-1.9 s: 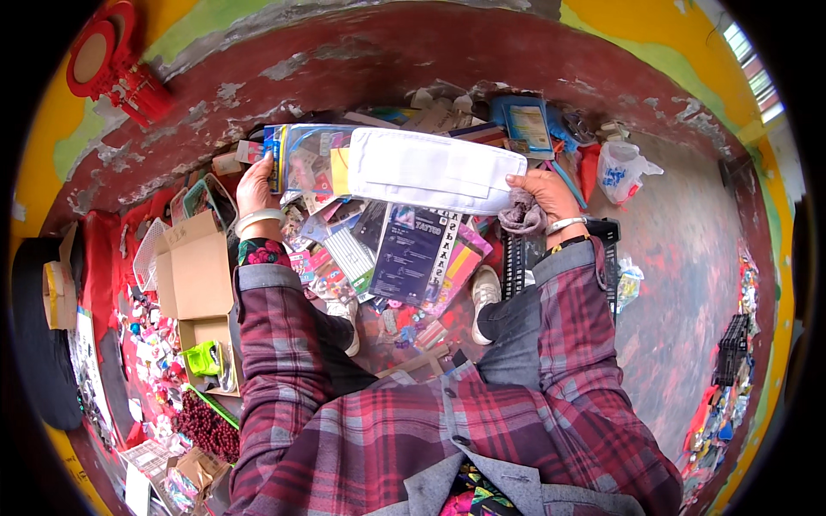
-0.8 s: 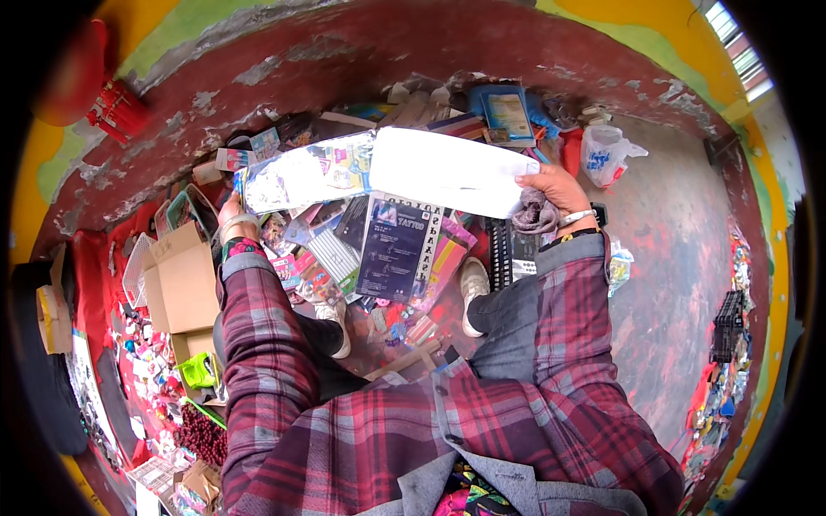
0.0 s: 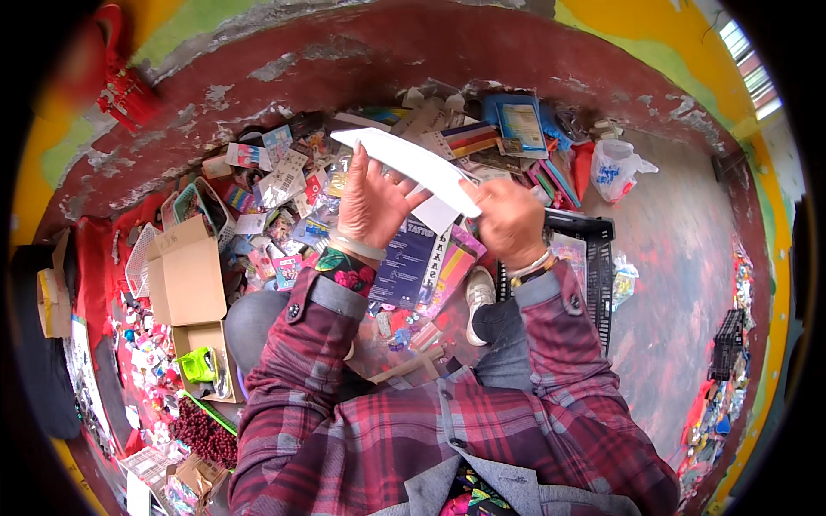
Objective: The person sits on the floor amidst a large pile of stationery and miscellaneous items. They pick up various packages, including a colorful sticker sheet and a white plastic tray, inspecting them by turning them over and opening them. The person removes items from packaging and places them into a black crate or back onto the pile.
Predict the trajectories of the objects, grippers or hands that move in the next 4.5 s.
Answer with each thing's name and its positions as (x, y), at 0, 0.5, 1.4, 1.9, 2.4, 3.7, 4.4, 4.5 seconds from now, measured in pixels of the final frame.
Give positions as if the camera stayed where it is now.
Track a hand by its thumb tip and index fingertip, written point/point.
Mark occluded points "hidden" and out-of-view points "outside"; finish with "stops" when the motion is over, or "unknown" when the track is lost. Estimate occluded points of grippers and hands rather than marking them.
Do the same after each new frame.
white fabric pouch: (410, 165) (383, 184) (403, 211) (392, 213) (425, 205) (421, 195) (431, 194) (430, 194)
gray-purple rag: (529, 218) (500, 222) (494, 209) (491, 201) (486, 242) (456, 252) stops
left hand: (361, 147)/(400, 145) (366, 182)/(375, 168) (399, 202)/(409, 186) (381, 206)/(405, 189) (373, 179)/(416, 179) (424, 212)/(407, 178) (408, 210)/(406, 176) (410, 211)/(407, 181)
right hand: (487, 203)/(466, 183) (484, 185)/(481, 178) (447, 216)/(432, 199) (431, 237)/(415, 215) (462, 194)/(446, 189) (433, 207)/(423, 215) (437, 208)/(439, 221) (436, 212)/(439, 222)

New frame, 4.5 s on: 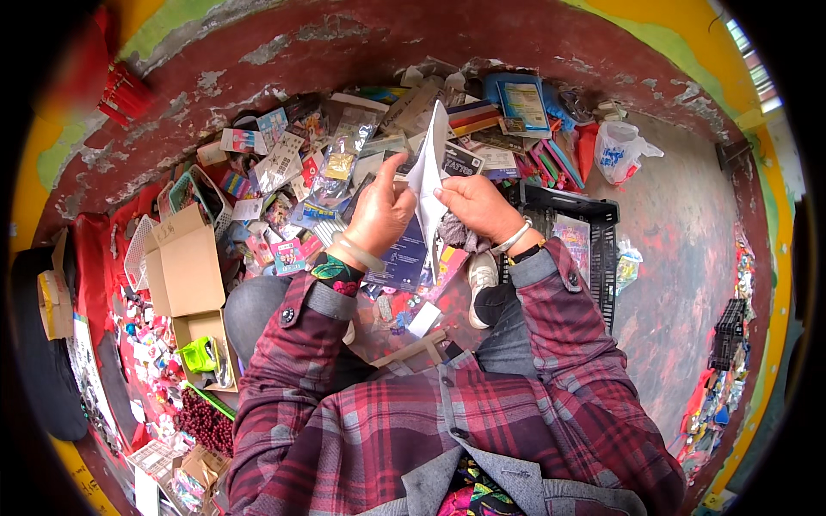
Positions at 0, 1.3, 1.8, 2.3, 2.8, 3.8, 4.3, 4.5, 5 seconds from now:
white fabric pouch: (430, 174) (429, 158) (439, 166) (442, 145) (473, 114) (551, 121) (507, 128) (502, 124) (476, 138)
gray-purple rag: (461, 232) (457, 222) (458, 219) (455, 211) (507, 179) (559, 167) (532, 174) (532, 172) (534, 186)
long white card with red mark: hidden hidden (416, 166) (395, 154) (348, 132) (286, 135) (331, 152) (335, 157) (334, 221)
left hand: (409, 192)/(405, 161) (428, 197)/(414, 181) (411, 181)/(410, 187) (378, 159)/(392, 168) (303, 147)/(317, 143) (234, 164)/(244, 151) (295, 146)/(296, 145) (307, 150)/(310, 149) (324, 147)/(357, 179)
right hand: (436, 193)/(440, 203) (448, 179)/(442, 183) (449, 180)/(437, 180) (463, 161)/(450, 166) (518, 138)/(512, 142) (590, 142)/(582, 135) (554, 137)/(544, 131) (555, 133)/(545, 128) (547, 131)/(539, 134)

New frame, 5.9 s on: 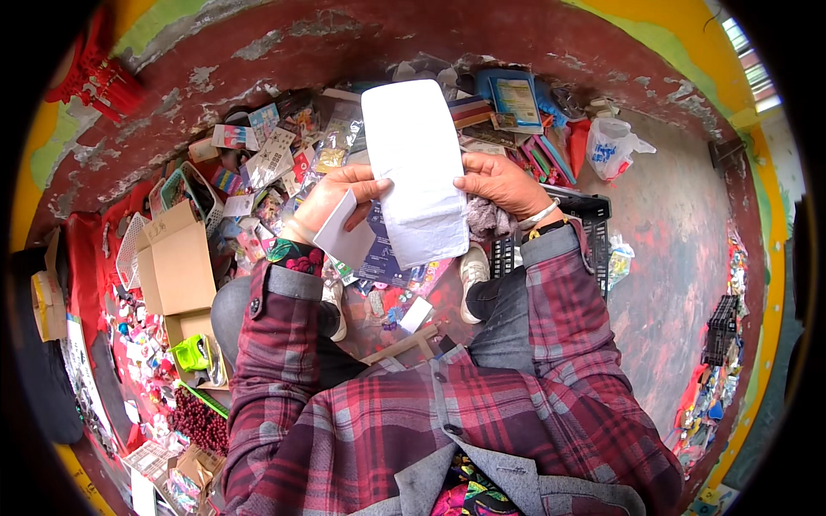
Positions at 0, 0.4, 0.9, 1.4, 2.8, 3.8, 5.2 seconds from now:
white fabric pouch: (416, 173) (441, 151) (472, 140) (492, 136) (423, 183) (403, 304) (424, 345)
gray-purple rag: (488, 218) (496, 207) (511, 191) (518, 188) (450, 197) hidden hidden
long white card with red mark: (345, 231) (388, 198) (378, 180) (308, 153) (291, 165) (237, 225) (259, 221)
left hand: (385, 180)/(391, 188) (356, 163)/(374, 167) (354, 161)/(358, 162) (274, 138)/(288, 132) (255, 145)/(265, 140) (206, 204)/(217, 196) (219, 201)/(235, 186)
right hand: (458, 180)/(441, 171) (474, 161)/(461, 149) (498, 146)/(488, 139) (510, 154)/(510, 146) (444, 179)/(449, 178) (417, 276)/(414, 277) (427, 315)/(423, 312)

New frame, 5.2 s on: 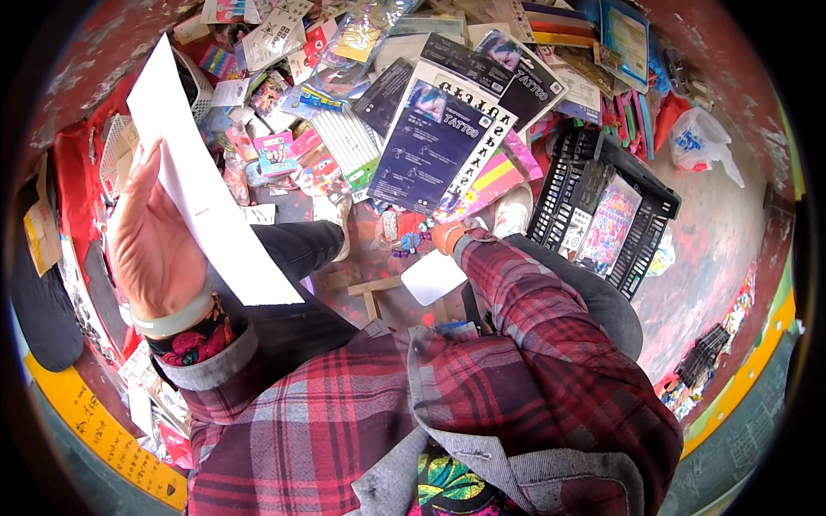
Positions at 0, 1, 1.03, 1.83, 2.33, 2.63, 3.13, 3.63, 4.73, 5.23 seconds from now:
white fabric pouch: (434, 276) (385, 330) (383, 332) (338, 394) (499, 210) (641, 131) (581, 127) (600, 123) (578, 126) (556, 135)
gray-purple rag: hidden (634, 319) (632, 318) (588, 372) (566, 297) (603, 243) (572, 242) (572, 249) (579, 236) (573, 251)
long white card with red mark: (206, 193) (231, 359) (238, 370) (331, 398) stops
yellow booklet with white back: hidden (572, 318) (568, 318) (464, 398) (518, 257) (540, 166) (553, 59) (541, 57) (190, 143) (183, 176)
small pack of colorful sticks with white back: hidden (450, 490) (447, 491) outside outside (328, 297) (348, 419) (322, 237) (184, 394) (231, 452)
left hand: (137, 171)/(165, 131) (200, 330)/(205, 297) (215, 347)/(216, 316) (258, 413)/(239, 403) (374, 138)/(429, 115) (315, 82)/(352, 65) (317, 99)/(355, 71) (339, 92)/(353, 43) (223, 99)/(242, 131) (236, 111)/(254, 153)
right hand: (445, 243)/(441, 237) (527, 313)/(510, 311) (527, 313)/(512, 312) (481, 359)/(450, 388) (571, 271)/(574, 250) (636, 194)/(631, 168) (600, 184)/(588, 164) (600, 191)/(591, 167) (607, 179)/(592, 159) (595, 191)/(577, 165)

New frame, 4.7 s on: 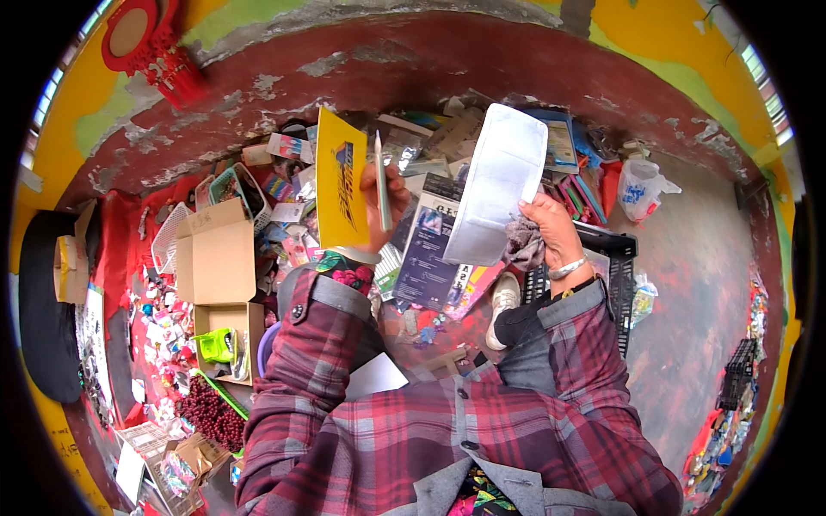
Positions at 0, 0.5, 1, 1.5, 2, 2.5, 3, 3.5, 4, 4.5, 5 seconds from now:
white fabric pouch: (498, 184) (487, 190) (493, 187) (452, 208) (453, 211) (496, 184) (469, 193) (412, 243) (377, 229) (292, 176) (285, 179)
gray-purple rag: (523, 243) (519, 247) (516, 254) (489, 261) (495, 262) (520, 240) (488, 250) (467, 228) (450, 253) (442, 266) (383, 230)
yellow booklet with white back: (342, 179) (339, 188) (437, 196) (450, 211) (451, 215) (496, 184) (468, 201) (405, 191) (337, 190) (279, 178) (280, 190)
small pack of colorful sticks with white back: (382, 181) (395, 186) hidden hidden hidden (412, 181) (438, 199) hidden hidden hidden hidden
left hand: (357, 168)/(364, 181) (365, 172)/(371, 186) (402, 173)/(419, 171) (418, 188)/(431, 196) (432, 200)/(441, 196) (406, 182)/(409, 161) (426, 194)/(427, 174) (393, 180)/(398, 174) (313, 177)/(315, 170) (263, 179)/(261, 171) (262, 193)/(258, 187)
right hand: (522, 203)/(512, 199) (514, 208)/(503, 202) (507, 213)/(495, 212) (480, 213)/(467, 221) (482, 217)/(470, 221) (518, 197)/(509, 190) (482, 211)/(474, 206) (445, 188)/(434, 183) (455, 332)/(455, 331) (434, 250)/(429, 249) (380, 212)/(377, 217)

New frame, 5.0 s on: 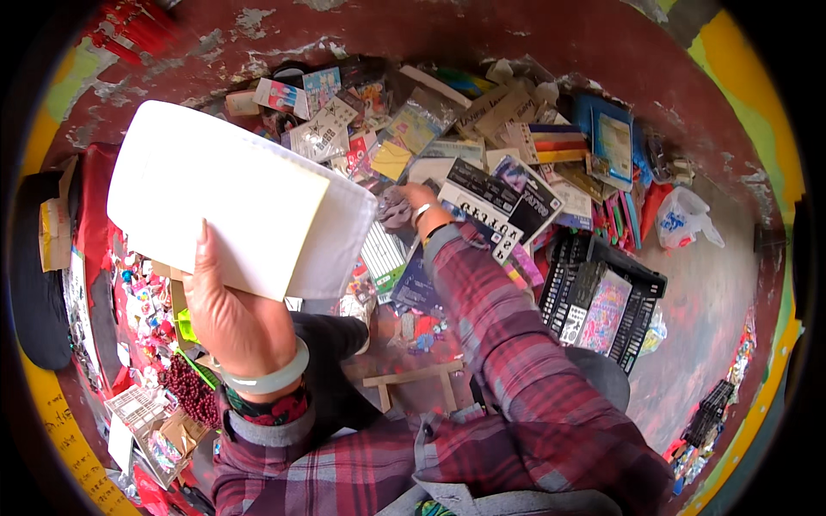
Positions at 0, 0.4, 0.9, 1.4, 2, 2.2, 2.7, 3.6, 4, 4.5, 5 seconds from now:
white fabric pouch: (243, 196) (250, 186) (471, 216) (562, 205) (656, 261) (682, 242) (701, 244) (697, 252) (685, 251) (675, 241) (675, 261)
clear plastic packet with blue and yellow print: (405, 137) (424, 140) (579, 210) (565, 235) (548, 265) (529, 290) (525, 304) (547, 348) (515, 319) (524, 310) (512, 320)
gray-purple rag: (394, 208) (430, 196) (547, 321) (567, 338) (650, 334) (663, 321) (670, 318) (669, 322) (665, 323) (661, 317) (664, 331)
yellow booklet with white back: (232, 217) (238, 201) (466, 250) (510, 297) (663, 258) (692, 245) (710, 249) (711, 261) (688, 251) (679, 239) (673, 260)
left hand: (198, 236)/(200, 206) (210, 217)/(217, 184) (411, 246)/(438, 205) (491, 289)/(506, 270) (476, 260)/(484, 202) (478, 256)/(481, 220) (473, 259)/(473, 257) (480, 306)/(512, 272) (471, 275)/(491, 237) (469, 269)/(482, 251) (467, 270)/(485, 250)
right hand: (394, 185)/(389, 190) (430, 167)/(427, 168) (542, 287)/(531, 274) (567, 301)/(565, 255) (681, 288)/(691, 259) (719, 283)/(720, 255) (722, 291)/(733, 268) (721, 295)/(729, 269) (709, 289)/(717, 266) (703, 281)/(712, 246) (703, 290)/(714, 264)

